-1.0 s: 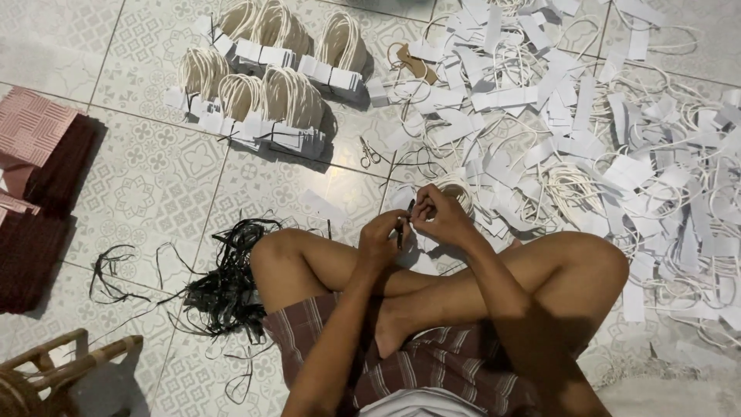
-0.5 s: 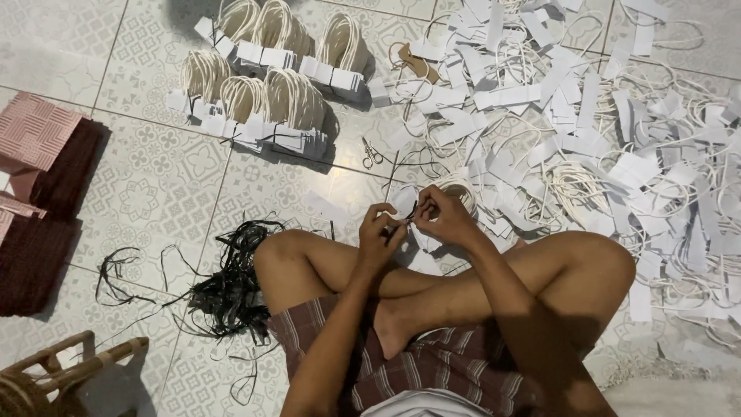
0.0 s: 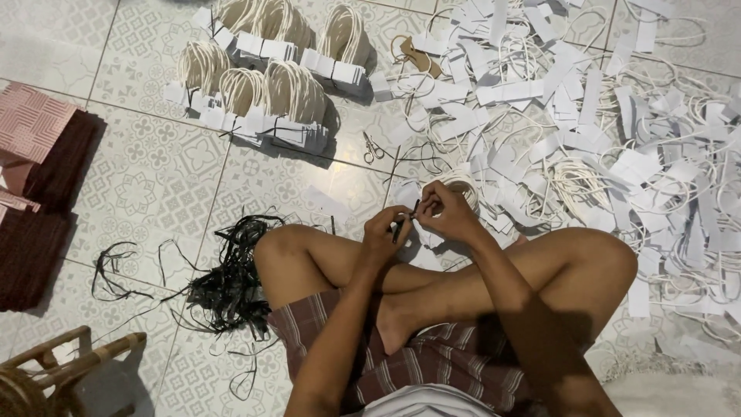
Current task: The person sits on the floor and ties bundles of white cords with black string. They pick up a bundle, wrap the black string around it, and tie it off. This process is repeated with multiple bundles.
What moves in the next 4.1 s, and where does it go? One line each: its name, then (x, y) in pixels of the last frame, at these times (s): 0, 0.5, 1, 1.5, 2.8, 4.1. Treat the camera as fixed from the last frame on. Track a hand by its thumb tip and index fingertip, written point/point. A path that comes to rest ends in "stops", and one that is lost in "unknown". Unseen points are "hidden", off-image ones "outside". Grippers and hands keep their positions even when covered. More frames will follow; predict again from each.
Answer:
left hand: (410, 215)/(408, 220) (404, 213)/(395, 217) (403, 207)/(394, 210) (407, 198)/(401, 198) stops

